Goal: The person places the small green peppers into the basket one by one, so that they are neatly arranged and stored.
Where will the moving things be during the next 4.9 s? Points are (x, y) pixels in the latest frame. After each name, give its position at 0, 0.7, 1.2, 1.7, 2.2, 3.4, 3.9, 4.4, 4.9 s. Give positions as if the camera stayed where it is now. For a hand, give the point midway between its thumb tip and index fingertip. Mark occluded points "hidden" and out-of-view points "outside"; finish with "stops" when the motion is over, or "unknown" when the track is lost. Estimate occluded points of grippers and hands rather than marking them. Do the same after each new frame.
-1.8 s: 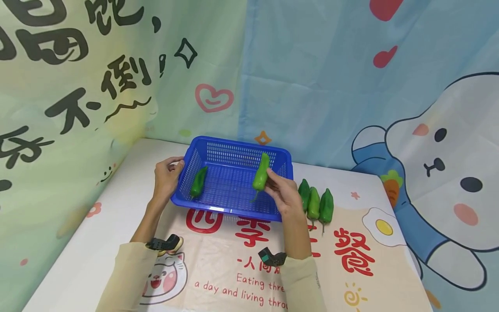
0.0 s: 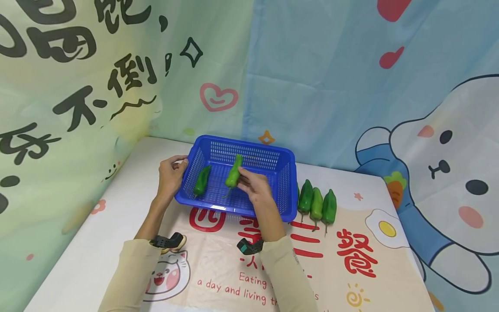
light green pepper: (234, 172) (224, 173) (218, 176) (213, 180) stops
right hand: (246, 169) (235, 169) (230, 171) (225, 173) (223, 176) (231, 174) (241, 169) (254, 168) (270, 169)

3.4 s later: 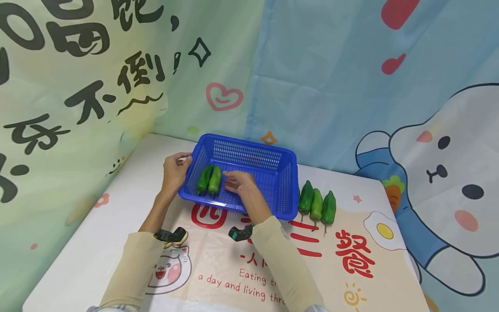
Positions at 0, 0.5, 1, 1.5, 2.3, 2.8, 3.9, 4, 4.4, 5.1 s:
right hand: (234, 172) (243, 168) (256, 167) (273, 168) (322, 178) (348, 188) (338, 204) (340, 205) stops

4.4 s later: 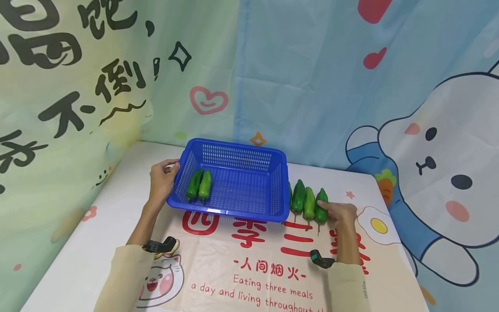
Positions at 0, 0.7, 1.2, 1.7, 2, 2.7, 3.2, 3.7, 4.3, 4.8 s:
dark green pepper: (321, 206) (322, 207) (323, 206) (323, 206) (324, 205) (323, 201) (317, 197) (311, 193) (302, 187) (292, 184)
right hand: (333, 202) (335, 204) (333, 204) (332, 202) (332, 200) (332, 196) (326, 193) (321, 188) (313, 182) (305, 180)

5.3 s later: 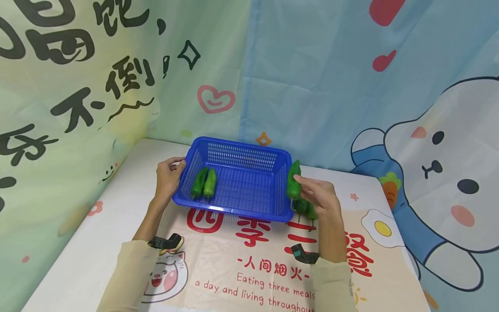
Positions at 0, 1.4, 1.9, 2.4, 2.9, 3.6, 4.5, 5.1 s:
dark green pepper: (293, 180) (259, 176) (245, 175) (236, 175) (229, 178) (226, 183) (223, 185) (221, 186)
right hand: (302, 177) (267, 172) (254, 171) (245, 172) (239, 174) (237, 177) stops

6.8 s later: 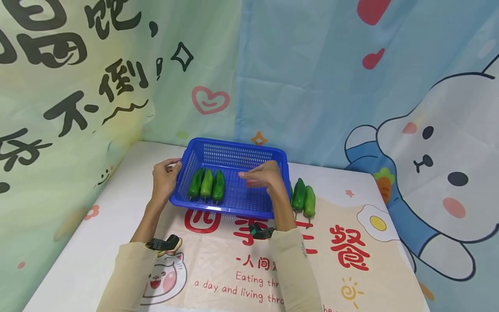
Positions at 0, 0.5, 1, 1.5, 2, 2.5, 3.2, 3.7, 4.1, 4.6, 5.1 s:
right hand: (250, 173) (264, 170) (286, 171) (305, 176) (322, 184) (324, 194) (318, 198) (315, 198) (316, 199) (318, 199) (321, 197)

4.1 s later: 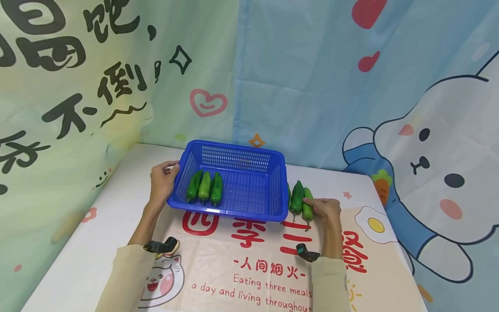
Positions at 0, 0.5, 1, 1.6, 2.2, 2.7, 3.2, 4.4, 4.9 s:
light green pepper: (307, 205) (310, 204) (313, 203) (314, 199) (306, 185) (294, 177) (280, 174) (246, 174) (240, 175)
right hand: (314, 200) (317, 200) (319, 198) (322, 194) (315, 181) (303, 173) (290, 170) (258, 169) (252, 171)

